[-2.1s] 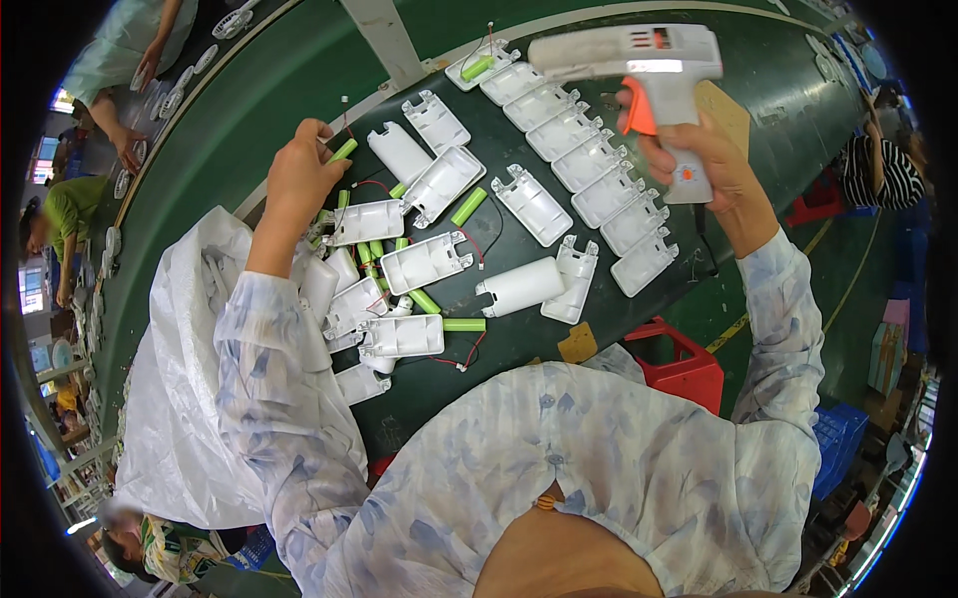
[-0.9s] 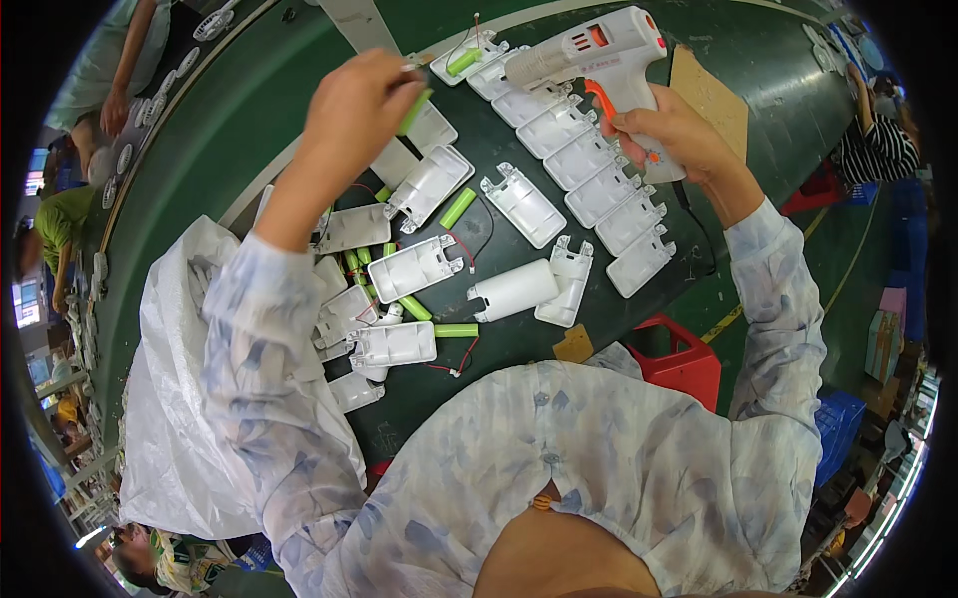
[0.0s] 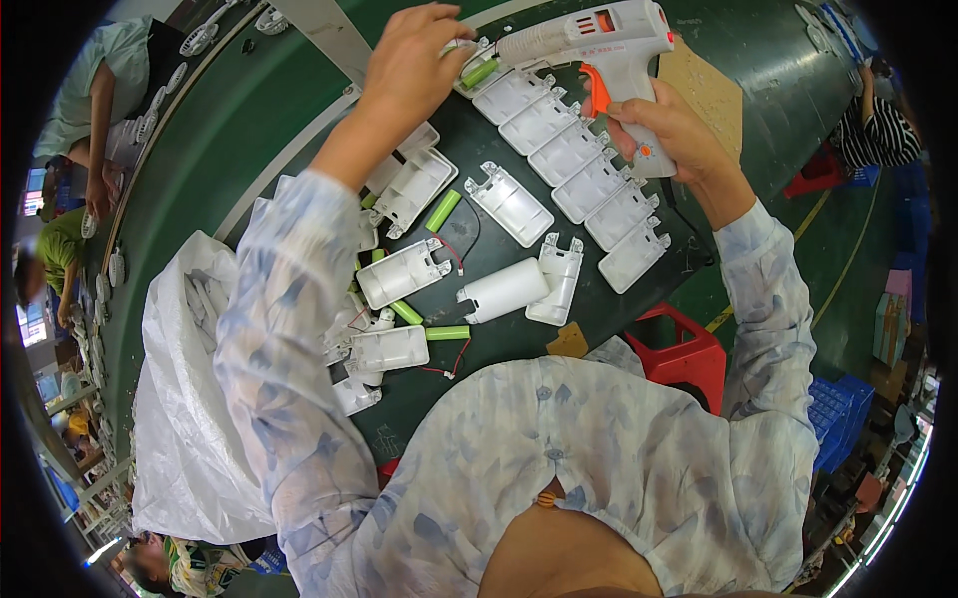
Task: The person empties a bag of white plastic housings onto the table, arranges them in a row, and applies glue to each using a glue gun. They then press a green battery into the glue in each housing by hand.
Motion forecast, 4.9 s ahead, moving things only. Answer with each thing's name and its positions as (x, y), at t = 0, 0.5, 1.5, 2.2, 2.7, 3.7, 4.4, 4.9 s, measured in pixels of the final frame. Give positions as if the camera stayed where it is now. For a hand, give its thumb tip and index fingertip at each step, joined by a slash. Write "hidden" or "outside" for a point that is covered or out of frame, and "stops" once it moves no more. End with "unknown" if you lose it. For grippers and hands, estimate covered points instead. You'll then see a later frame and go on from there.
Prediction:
white hot glue gun with orange trigger: (614, 54) (615, 62) (629, 93) (635, 88) (647, 101) (651, 98) (664, 113) (656, 134)
green battery with wires: (368, 200) (368, 200) (318, 193) (333, 175) (509, 94) stops
white plastic housing: (413, 190) (413, 190) (413, 190) (413, 190) (413, 190) (461, 157) (347, 163) (347, 163)
left hand: (461, 45)/(464, 29) (349, 168)/(346, 166) (322, 203)/(326, 191) (324, 153)/(327, 142) (510, 63)/(511, 53) (455, 184)/(447, 129) (435, 207)/(435, 182) (419, 201)/(425, 181)
right hand: (612, 108)/(589, 106) (615, 115)/(600, 111) (635, 152)/(623, 145) (642, 145)/(616, 128) (647, 158)/(624, 139) (646, 151)/(627, 149) (665, 164)/(638, 147) (658, 194)/(651, 193)

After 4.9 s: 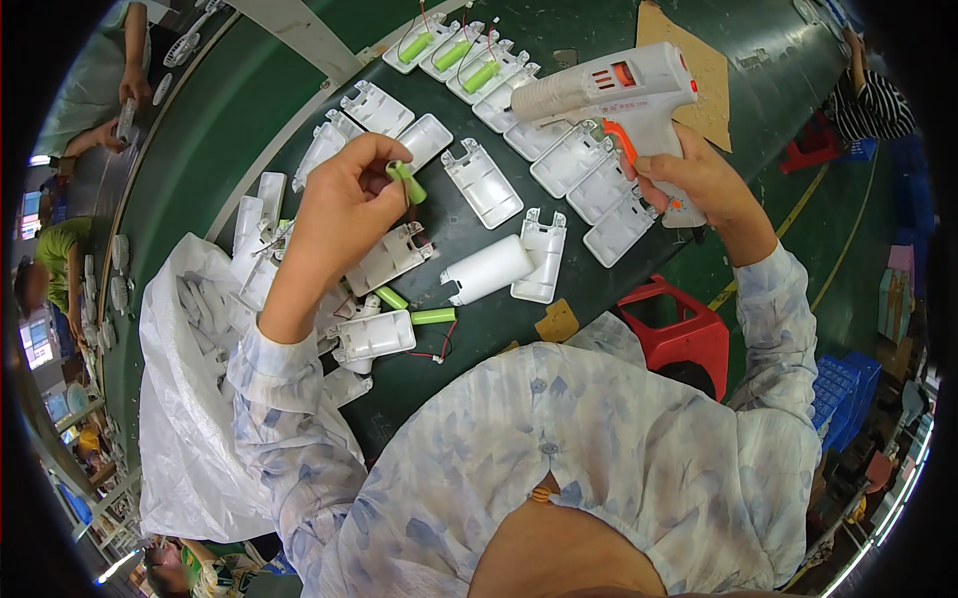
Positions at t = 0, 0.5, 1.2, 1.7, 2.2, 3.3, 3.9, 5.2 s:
white hot glue gun with orange trigger: (632, 102) (647, 104) (654, 115) (651, 103) (647, 100) (655, 108) (655, 109) (630, 103)
green battery with wires: (406, 182) (452, 147) (513, 108) (510, 100) stops
left hand: (396, 188)/(401, 167) (428, 221)/(427, 214) (514, 82)/(515, 74) (443, 105)/(446, 84) (408, 162)/(407, 147) (407, 185)/(406, 170) (400, 194)/(399, 178) unknown
right hand: (638, 162)/(632, 163) (654, 158)/(622, 133) (657, 172)/(634, 158) (649, 158)/(634, 157) (640, 158)/(631, 154) (647, 168)/(635, 163) (647, 170)/(638, 164) (636, 164)/(622, 147)

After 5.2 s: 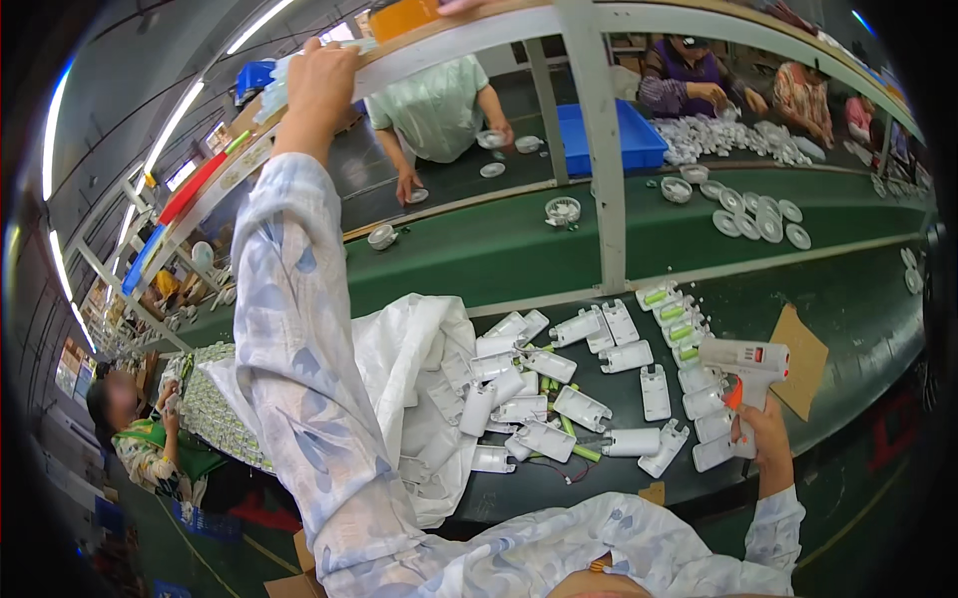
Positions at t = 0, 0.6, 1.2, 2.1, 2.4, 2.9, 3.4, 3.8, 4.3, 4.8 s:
white hot glue gun with orange trigger: (750, 368) (764, 373) (755, 364) (745, 384) (762, 368) (760, 368) (761, 367) (760, 369) (770, 372) (772, 392)
translucent glue stick: hidden (339, 87) (791, 265) (858, 320) (871, 358) (868, 352) (863, 351) (851, 351) (860, 363) (870, 374)
green battery with wires: hidden hidden hidden hidden hidden hidden (567, 390) (567, 388) (600, 392) (605, 389)
white plastic housing: (582, 410) (582, 410) (582, 410) (582, 410) (582, 410) (581, 412) (599, 342) (610, 331) stops
left hand: (342, 65)/(348, 55) (345, 134)/(345, 135) (798, 315)/(797, 303) (777, 355)/(775, 336) (652, 369)/(655, 351) (578, 407)/(593, 388) (601, 326)/(599, 309) (560, 417)/(561, 413) (593, 384)/(590, 388) (603, 400)/(604, 379)
right hand: (741, 408)/(736, 397) (755, 408)/(742, 386) (731, 401)/(728, 390) (730, 404)/(729, 397) (746, 405)/(742, 398) (746, 403)/(742, 395) (751, 402)/(742, 390) (751, 399)/(741, 385) (759, 402)/(750, 386) (760, 429)/(752, 418)

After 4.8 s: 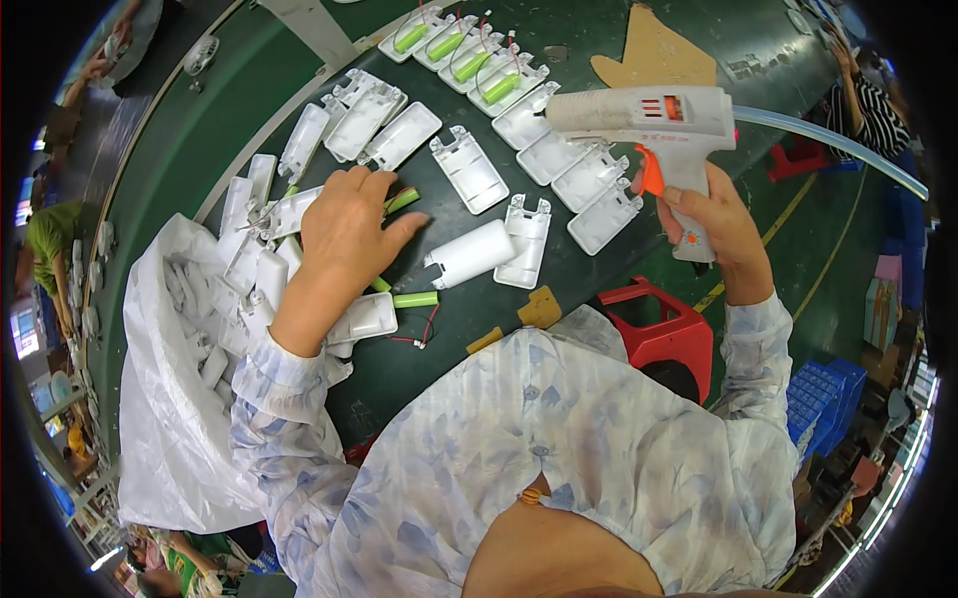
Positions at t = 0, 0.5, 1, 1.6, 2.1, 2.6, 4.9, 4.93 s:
white hot glue gun with orange trigger: (671, 132) (655, 137) (667, 142) (673, 144) (665, 139) (681, 144) (702, 225) (694, 260)
translucent glue stick: (838, 141) (833, 136) (828, 153) (828, 164) (830, 159) (819, 154) (848, 200) (857, 204)
green battery with wires: (400, 202) (408, 214) (519, 113) (531, 118) stops
left hand: (407, 214)/(392, 187) (404, 202)/(399, 195) (516, 92)/(511, 85) (510, 98)/(505, 89) (403, 160)/(397, 150) (332, 250)/(337, 238) (664, 160)/(686, 136) (704, 175)/(722, 151)
right hand: (670, 190)/(648, 169) (650, 198)/(638, 191) (663, 198)/(644, 184) (663, 196)/(647, 187) (658, 192)/(645, 188) (682, 195)/(655, 161) (674, 242)/(656, 219) (673, 243)/(656, 220)

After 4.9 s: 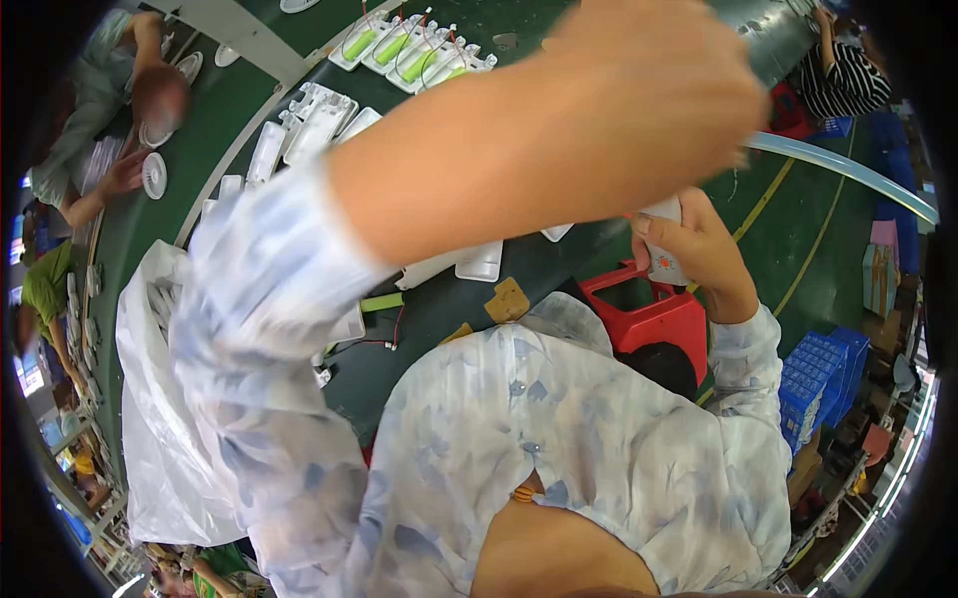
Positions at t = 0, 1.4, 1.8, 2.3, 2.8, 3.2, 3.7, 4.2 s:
white hot glue gun with orange trigger: (663, 239) (643, 166) (646, 167) (651, 180) (660, 173) (653, 165) (656, 172) (658, 174)
translucent glue stick: (838, 164) (813, 166) (811, 174) (811, 193) (817, 199) (815, 190) (816, 190) (807, 197)
green battery with wires: hidden (357, 265) (418, 213) (510, 146) stops
white plastic housing: (427, 272) (427, 272) (427, 272) (427, 272) (427, 272) (442, 246) (415, 236) (413, 222)
left hand: (656, 147)/(674, 119) (372, 273)/(361, 240) (358, 235)/(355, 226) (505, 119)/(511, 116) (482, 119)/(496, 88) (416, 253)/(411, 230) (397, 263)/(393, 233) (386, 248)/(394, 234)

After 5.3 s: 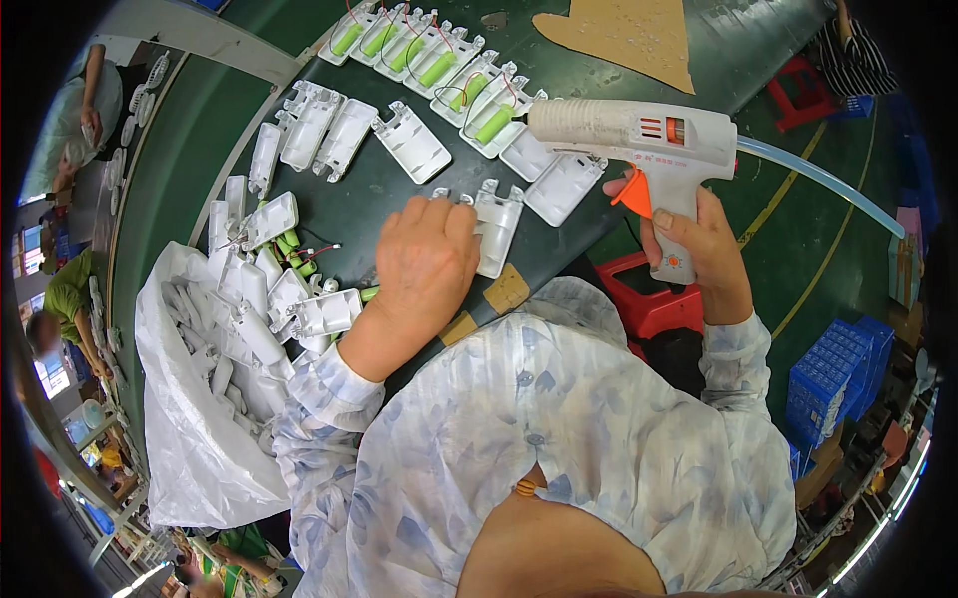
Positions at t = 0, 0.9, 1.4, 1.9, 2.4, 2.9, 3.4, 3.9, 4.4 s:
white plastic housing: (413, 144) (414, 189) stops
white plastic housing: (344, 138) (344, 138) (359, 143) (368, 174) (360, 179) stops
white plastic housing: (308, 130) (308, 130) (308, 130) (308, 130) (256, 152) (322, 130) (368, 162) stops
white plastic housing: (286, 120) (286, 120) (286, 120) (286, 120) (286, 120) (286, 120) (286, 120) (271, 135) (297, 136)
left hand: (470, 238)/(466, 220) (379, 211)/(386, 212) (344, 168)/(342, 156) (352, 167)/(362, 148) (264, 176)/(249, 185) (321, 133)/(309, 140) (307, 154)/(302, 147) (270, 159)/(266, 149) (264, 146)/(260, 136)

